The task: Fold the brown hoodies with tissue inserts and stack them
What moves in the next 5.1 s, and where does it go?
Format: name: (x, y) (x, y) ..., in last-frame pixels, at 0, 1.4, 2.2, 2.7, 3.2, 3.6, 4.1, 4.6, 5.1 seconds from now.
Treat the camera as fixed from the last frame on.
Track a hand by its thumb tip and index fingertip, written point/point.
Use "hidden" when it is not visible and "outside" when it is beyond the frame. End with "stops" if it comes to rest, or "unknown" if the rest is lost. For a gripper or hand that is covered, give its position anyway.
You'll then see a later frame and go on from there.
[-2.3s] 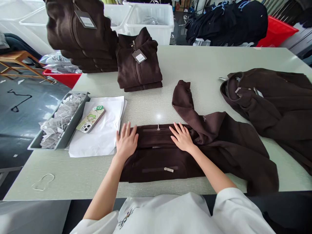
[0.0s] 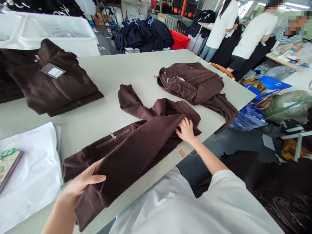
left hand: (108, 175)/(117, 157) (77, 189)/(71, 192) (104, 177)/(100, 164) (92, 156)/(84, 144) (112, 133)/(121, 130) (81, 148)/(82, 144) (81, 165)/(94, 157) (43, 155)/(36, 154) (60, 158)/(51, 160)
right hand: (177, 130)/(177, 127) (161, 137)/(153, 132) (145, 141)/(140, 134) (136, 114)/(133, 113) (159, 115)/(146, 115) (173, 112)/(166, 112) (143, 127)/(134, 125) (168, 116)/(169, 117) (164, 110)/(166, 112)

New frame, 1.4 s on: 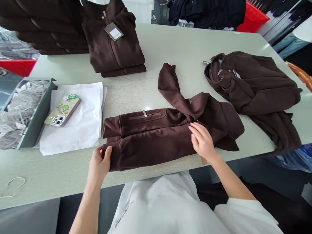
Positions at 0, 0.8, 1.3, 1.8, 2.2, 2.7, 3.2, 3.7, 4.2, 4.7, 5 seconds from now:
left hand: (109, 147)/(105, 147) (130, 148)/(129, 135) (128, 128)/(126, 114) (151, 114)/(158, 114) (122, 118)/(123, 114) (120, 133)/(130, 130) (96, 111)/(91, 107) (105, 118)/(98, 116) (106, 117)/(96, 119) (104, 117)/(102, 116) unknown
right hand: (193, 136)/(187, 128) (172, 132)/(170, 123) (173, 101)/(170, 98) (198, 112)/(185, 106) (213, 113)/(204, 110) (176, 117)/(168, 112) (207, 116)/(207, 117) (204, 108)/(204, 111) (180, 125)/(178, 115) (198, 119)/(191, 114) (172, 126)/(172, 117)

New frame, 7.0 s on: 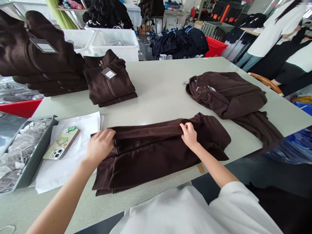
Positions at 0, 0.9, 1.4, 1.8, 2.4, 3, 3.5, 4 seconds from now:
brown zip-up hoodie: (163, 150) (171, 151) (173, 150) (172, 150) (165, 152) (167, 152) (180, 147) (192, 142)
left hand: (110, 140)/(117, 136) (102, 144)/(98, 143) (104, 144)/(108, 140) (109, 144)/(109, 137) (135, 145)/(133, 136) (179, 130)/(179, 130) unknown
right hand: (186, 132)/(180, 125) (177, 133)/(172, 128) (189, 123)/(190, 126) (183, 120)/(183, 119) (186, 136)/(183, 131) (186, 152)/(186, 139) unknown

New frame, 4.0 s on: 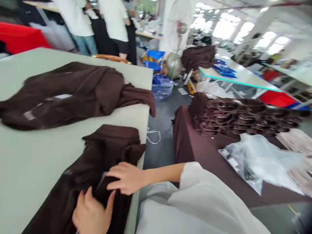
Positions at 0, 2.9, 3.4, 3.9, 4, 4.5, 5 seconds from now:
brown zip-up hoodie: (93, 182) outside outside outside outside outside outside
right hand: (118, 186)/(109, 187) outside unknown

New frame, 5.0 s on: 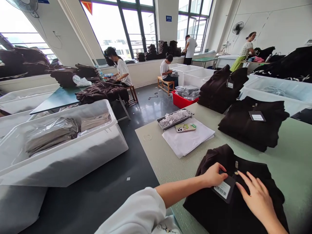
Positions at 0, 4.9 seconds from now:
brown zip-up hoodie: (234, 195) (239, 189)
left hand: (228, 177)/(226, 171) (215, 173)/(220, 165)

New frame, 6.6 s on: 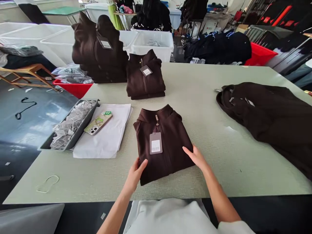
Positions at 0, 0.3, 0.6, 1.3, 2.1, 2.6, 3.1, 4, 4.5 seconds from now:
brown zip-up hoodie: (163, 144) (160, 144) (157, 139) (139, 58) (142, 69) (143, 69) stops
left hand: (147, 159)/(147, 155) (143, 162)/(139, 157) (141, 139)/(142, 141) (119, 57)/(118, 56) (134, 67)/(131, 62) (130, 73)/(129, 78) (129, 75)/(127, 77) (146, 75)/(140, 69) (154, 132)/(155, 125)
right hand: (184, 147)/(185, 143) (178, 135)/(177, 134) (172, 130)/(172, 131) (156, 56)/(156, 56) (147, 62)/(146, 56) (155, 67)/(158, 63) (157, 68)/(160, 66) (147, 71)/(149, 73) unknown

